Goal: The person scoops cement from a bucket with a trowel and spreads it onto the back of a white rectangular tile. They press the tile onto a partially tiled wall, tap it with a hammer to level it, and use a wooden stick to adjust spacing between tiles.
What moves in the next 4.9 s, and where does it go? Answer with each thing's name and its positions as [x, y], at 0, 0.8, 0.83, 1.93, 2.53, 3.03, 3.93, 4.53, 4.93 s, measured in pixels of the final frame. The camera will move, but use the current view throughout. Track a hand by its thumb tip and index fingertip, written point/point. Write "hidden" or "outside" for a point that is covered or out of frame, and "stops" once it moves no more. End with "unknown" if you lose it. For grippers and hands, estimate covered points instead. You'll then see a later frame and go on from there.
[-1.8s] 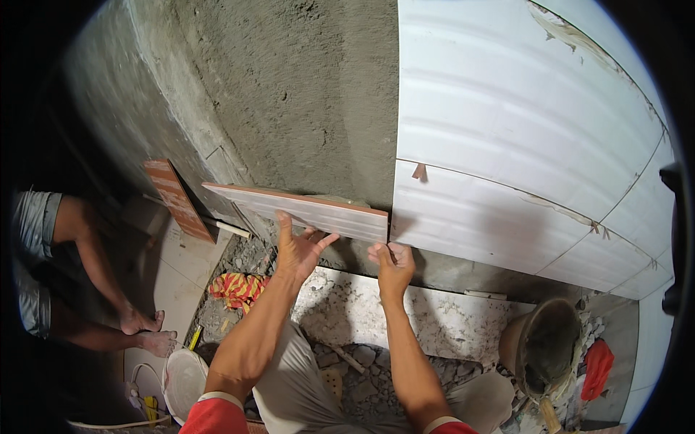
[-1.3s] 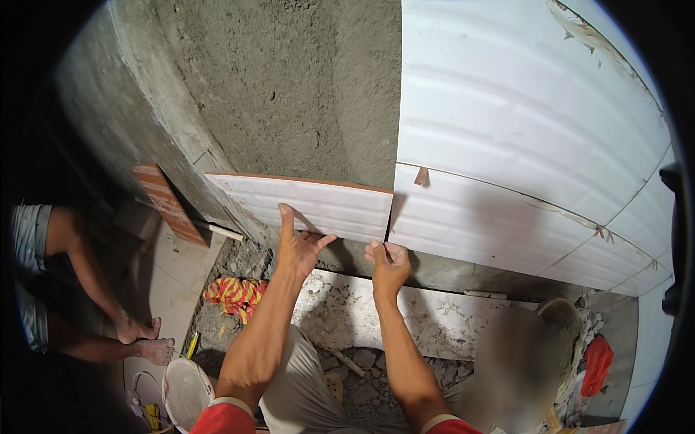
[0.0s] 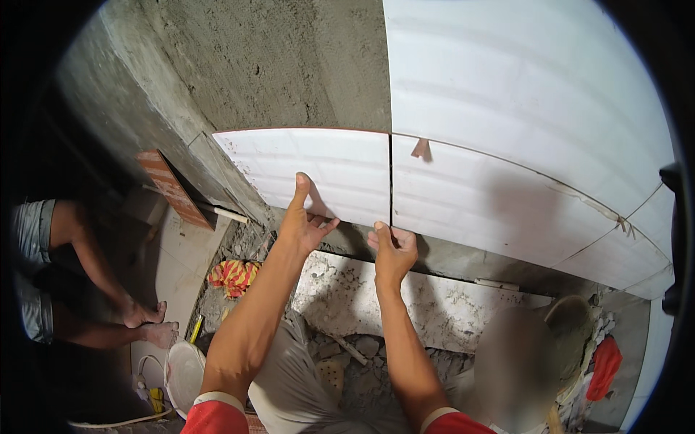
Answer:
left hand: [300, 175]/[304, 197] [301, 180]/[311, 199] [302, 180]/[311, 198] [306, 179]/[326, 203] [297, 178]/[320, 196] [293, 179]/[314, 198] [302, 189]/[320, 206] [305, 189]/[324, 212] [307, 188]/[318, 208]
right hand: [381, 223]/[387, 229] [383, 224]/[385, 231] [383, 224]/[385, 230] [316, 239]/[329, 247] [301, 234]/[313, 227] [297, 236]/[309, 225] [306, 251]/[318, 238] [302, 264]/[310, 253] [310, 241]/[325, 229]

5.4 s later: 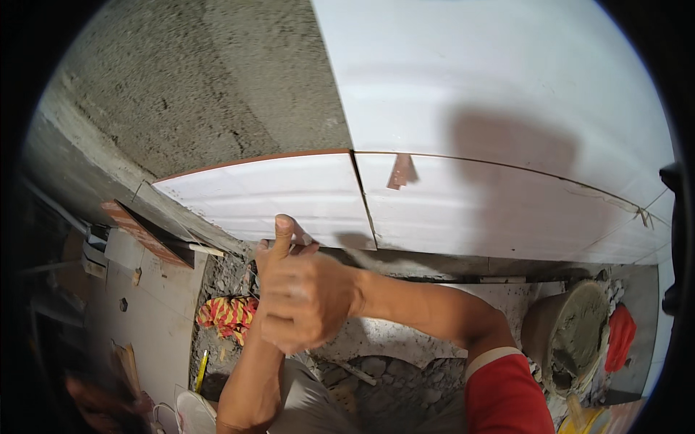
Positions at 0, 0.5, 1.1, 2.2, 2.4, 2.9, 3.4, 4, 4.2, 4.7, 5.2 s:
white rectangular tile: [277, 197] [281, 191] [286, 186] [287, 182] [285, 182] [289, 189] [283, 185] [284, 186] [285, 187] [285, 195] [288, 188]
left hand: [278, 222]/[293, 238] [268, 233]/[294, 224] [264, 237]/[297, 224] [304, 223]/[278, 229] [305, 220]/[284, 229] [298, 205]/[290, 228] [294, 209]/[290, 231] [289, 210]/[299, 228] [291, 210]/[302, 228] [294, 209]/[299, 229] [306, 221]/[298, 223]
right hand: [282, 306]/[296, 294] [270, 278]/[282, 268] [271, 271]/[282, 257] [271, 257]/[288, 246] [271, 258]/[288, 248] [348, 311]/[357, 302] [333, 282]/[343, 274] [330, 292]/[341, 282] [332, 296]/[340, 286] [335, 293]/[346, 282] [290, 299]/[298, 283]

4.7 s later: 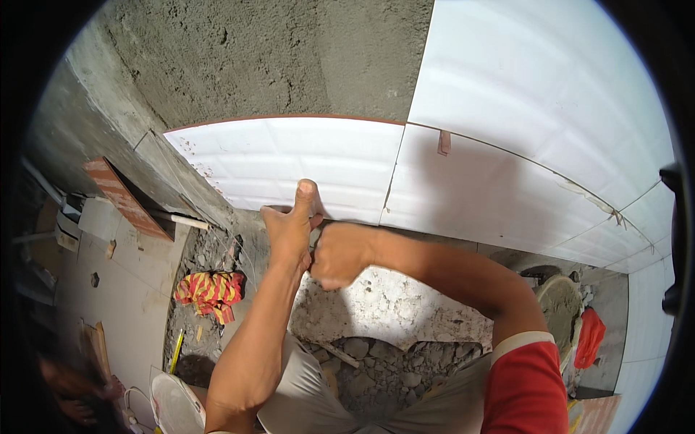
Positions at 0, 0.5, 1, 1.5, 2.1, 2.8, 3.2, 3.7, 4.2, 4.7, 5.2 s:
white rectangular tile: [293, 165] [293, 160] [284, 155] [285, 151] [284, 151] [288, 157] [289, 156] [289, 155] [287, 160] [292, 162] [288, 156]
left hand: [303, 179]/[300, 201] [310, 194]/[297, 196] [282, 192]/[289, 188] [287, 190]/[292, 184] [288, 187]/[290, 182] [298, 181]/[296, 206] [302, 181]/[300, 208] [301, 180]/[294, 208] [299, 180]/[291, 204] [306, 182]/[289, 207] [277, 195]/[292, 196]
right hand: [330, 268]/[341, 258] [300, 265]/[309, 249] [278, 236]/[284, 223] [274, 231]/[284, 220] [285, 248]/[291, 234] [323, 301]/[337, 293] [319, 261]/[329, 254] [318, 266]/[324, 257] [326, 272]/[338, 265] [322, 286]/[327, 274] [298, 244]/[298, 229]

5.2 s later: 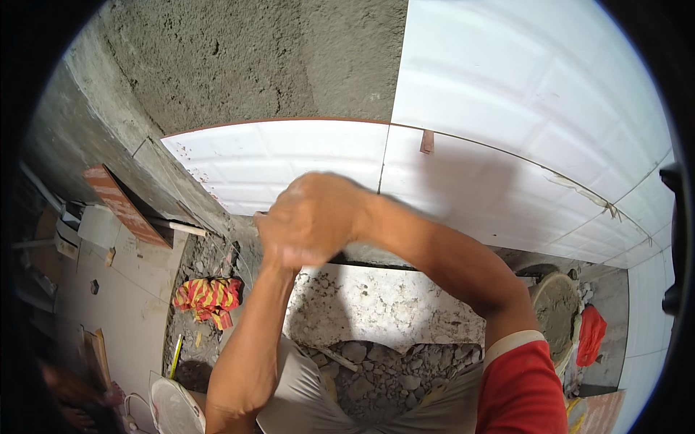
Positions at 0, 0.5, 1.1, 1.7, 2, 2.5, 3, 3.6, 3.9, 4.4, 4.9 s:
white rectangular tile: [282, 163] [285, 163] [281, 160] [283, 153] [285, 151] [289, 166] [275, 157] [230, 154] [238, 150] [255, 166] hidden
left hand: [272, 201]/[287, 201] [290, 196]/[288, 198] [266, 200]/[285, 198] [301, 190]/[295, 184] [298, 186]/[292, 187] [302, 182]/[285, 207] [285, 182]/[279, 210] [242, 163]/[234, 168] [249, 171]/[234, 165] [223, 149]/[241, 181] [223, 149]/[239, 179]
right hand: [292, 247]/[291, 233] [293, 246]/[296, 232] [286, 245]/[295, 236] [251, 231]/[259, 218] [249, 231]/[258, 219] [332, 314]/[342, 307] [446, 340]/[462, 341] [543, 327]/[545, 326] [617, 373]/[612, 370] [522, 399]/[524, 398] [537, 402]/[541, 399]

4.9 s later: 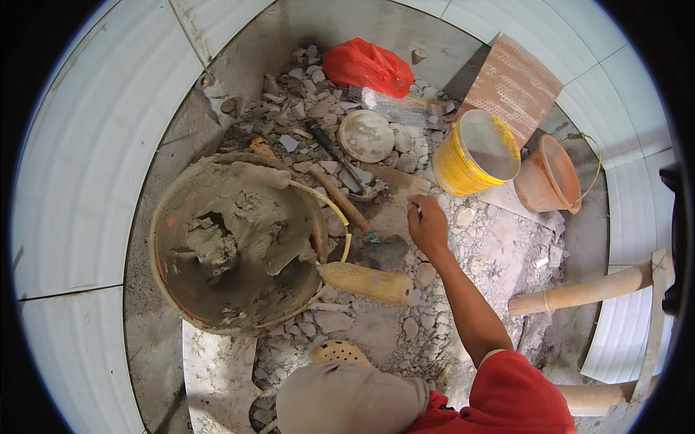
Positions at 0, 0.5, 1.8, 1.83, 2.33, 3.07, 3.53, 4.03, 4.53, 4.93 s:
small yellow bucket: [477, 153] [477, 169] [457, 232] stops
metal nail: hidden hidden hidden hidden hidden [188, 316] outside stops
right hand: [415, 206]/[415, 196] [476, 202]/[482, 199] [439, 218]/[438, 217] [438, 216]/[438, 216] [454, 196]/[452, 188] [215, 390]/[211, 306] outside outside outside outside

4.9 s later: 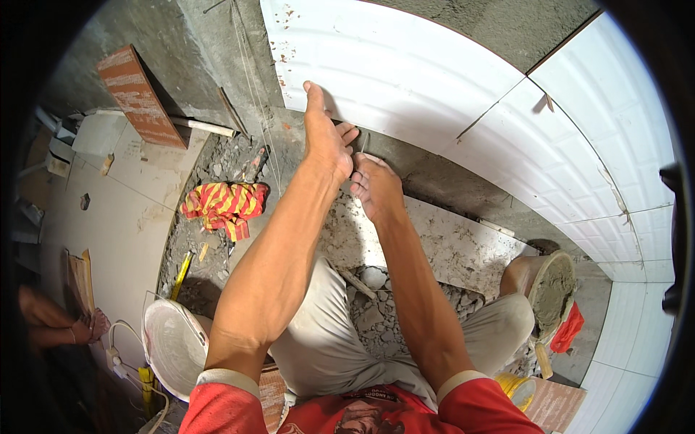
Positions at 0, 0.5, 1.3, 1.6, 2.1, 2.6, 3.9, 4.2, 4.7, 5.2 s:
white rectangular tile: [386, 65] [383, 69] [372, 74] [375, 75] [375, 73] [375, 74] [349, 61] [318, 74] [277, 47] [255, 41]
left hand: [307, 84]/[330, 117] [306, 85]/[327, 118] [303, 87]/[328, 116] [303, 88]/[323, 118] [303, 88]/[325, 118] [308, 89]/[328, 118] [346, 122]/[351, 125] [311, 114]/[317, 111] [285, 104]/[291, 103] [279, 115]/[285, 110]
right hand: [360, 155]/[359, 156] [359, 142]/[358, 142] [355, 143]/[352, 146] [353, 143]/[350, 147] [354, 143]/[351, 147] [356, 141]/[354, 144] [360, 153]/[360, 155] [435, 278]/[433, 271] [504, 353]/[506, 350] [515, 340]/[521, 334]

